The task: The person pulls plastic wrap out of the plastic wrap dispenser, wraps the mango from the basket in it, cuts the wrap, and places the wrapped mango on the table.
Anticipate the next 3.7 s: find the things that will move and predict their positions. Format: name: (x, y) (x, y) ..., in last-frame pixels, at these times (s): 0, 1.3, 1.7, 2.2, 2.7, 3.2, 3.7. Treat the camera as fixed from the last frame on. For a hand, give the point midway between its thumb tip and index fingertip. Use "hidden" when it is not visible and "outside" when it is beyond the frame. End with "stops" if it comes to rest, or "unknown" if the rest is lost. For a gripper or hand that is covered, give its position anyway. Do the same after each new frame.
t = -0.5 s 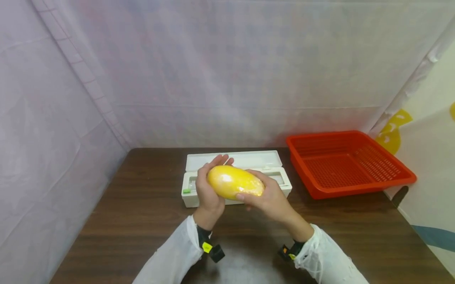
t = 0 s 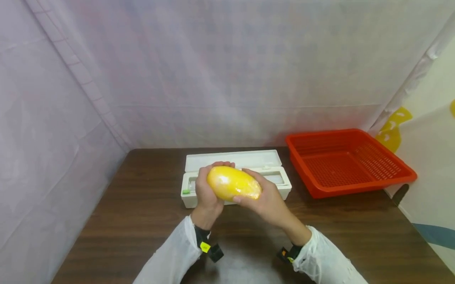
yellow mango in plastic wrap: (234, 184) (251, 179) (247, 184) (242, 192) (243, 211) (242, 219) (242, 221)
left hand: (217, 163) (235, 174) (230, 186) (224, 195) (227, 212) (228, 220) (229, 221)
right hand: (235, 183) (252, 180) (255, 184) (261, 196) (259, 211) (256, 220) (256, 222)

